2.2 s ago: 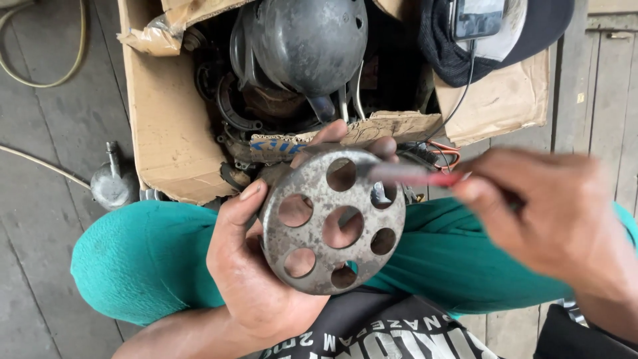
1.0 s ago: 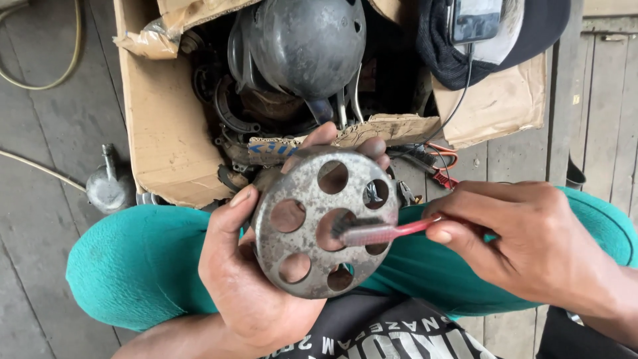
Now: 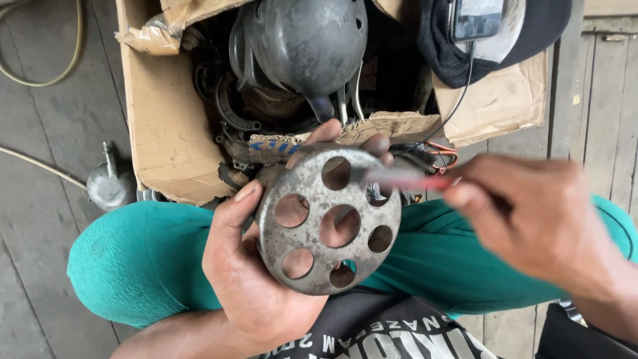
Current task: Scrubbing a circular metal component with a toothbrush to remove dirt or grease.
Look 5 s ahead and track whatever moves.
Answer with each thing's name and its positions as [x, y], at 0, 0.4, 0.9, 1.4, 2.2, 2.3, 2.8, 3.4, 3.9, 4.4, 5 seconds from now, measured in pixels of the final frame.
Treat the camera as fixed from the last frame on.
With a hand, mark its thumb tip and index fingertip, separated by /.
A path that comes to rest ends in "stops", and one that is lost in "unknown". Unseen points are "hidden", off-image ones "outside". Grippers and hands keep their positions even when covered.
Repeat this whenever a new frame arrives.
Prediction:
round metal clutch bell with holes: [331, 220] [328, 218] [331, 218] [328, 221] [323, 222] [326, 219] [322, 219] [308, 214] stops
red toothbrush: [431, 182] [416, 202] [416, 211] [415, 210] [411, 207] [429, 187] [413, 210] [437, 182] [429, 193] [416, 212] [437, 175]
left hand: [259, 187]/[338, 123] [254, 185]/[332, 122] [255, 184]/[335, 123] [250, 187]/[330, 123] [250, 193]/[328, 126] [254, 190]/[334, 125] [245, 191]/[325, 123] [227, 187]/[308, 111] [223, 184]/[302, 111] [219, 182]/[303, 114] [227, 184]/[308, 113]
right hand: [447, 188]/[456, 193] [437, 204]/[445, 211] [434, 213]/[444, 218] [435, 215]/[438, 213] [428, 213]/[441, 217] [445, 193]/[450, 193] [432, 216]/[441, 217] [453, 188]/[459, 189] [449, 197]/[451, 202] [439, 217]/[454, 224] [455, 181]/[464, 182]

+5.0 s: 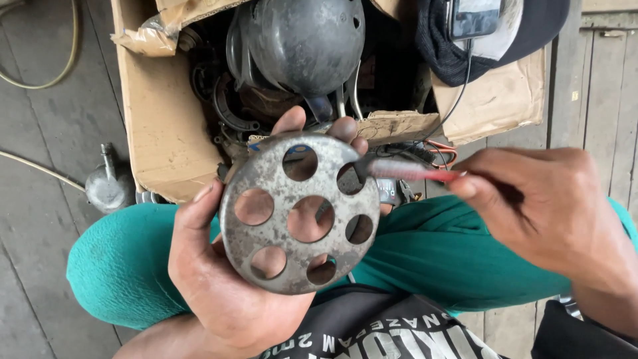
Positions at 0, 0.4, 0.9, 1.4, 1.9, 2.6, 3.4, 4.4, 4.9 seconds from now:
round metal clutch bell with holes: [300, 213] [299, 219] [295, 216] [293, 221] [290, 216] [284, 204] [290, 213] [303, 199] [288, 222]
red toothbrush: [435, 175] [408, 208] [402, 191] [416, 177] [412, 168] [385, 192] [380, 212] [393, 161] [395, 169]
left hand: [220, 187]/[301, 114] [218, 186]/[299, 114] [211, 181]/[292, 108] [212, 187]/[292, 112] [210, 184]/[286, 116] [206, 177]/[278, 109] [211, 189]/[281, 120] [223, 175]/[294, 118] [204, 199]/[272, 137]
right hand: [452, 180]/[462, 182] [438, 214]/[444, 223] [428, 206]/[445, 222] [440, 192]/[447, 206] [440, 181]/[453, 196] [420, 207]/[423, 217] [412, 228]/[419, 233] [425, 183]/[426, 186] [430, 188]/[428, 187]

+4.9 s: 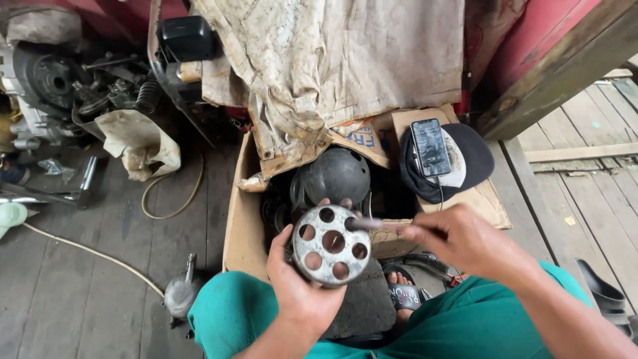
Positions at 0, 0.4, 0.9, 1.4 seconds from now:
red toothbrush: [391, 227] [383, 255] [389, 242] [394, 232]
right hand: [411, 235]/[413, 239] [406, 260]/[410, 267] [409, 247]/[407, 251] [416, 237]/[424, 243]

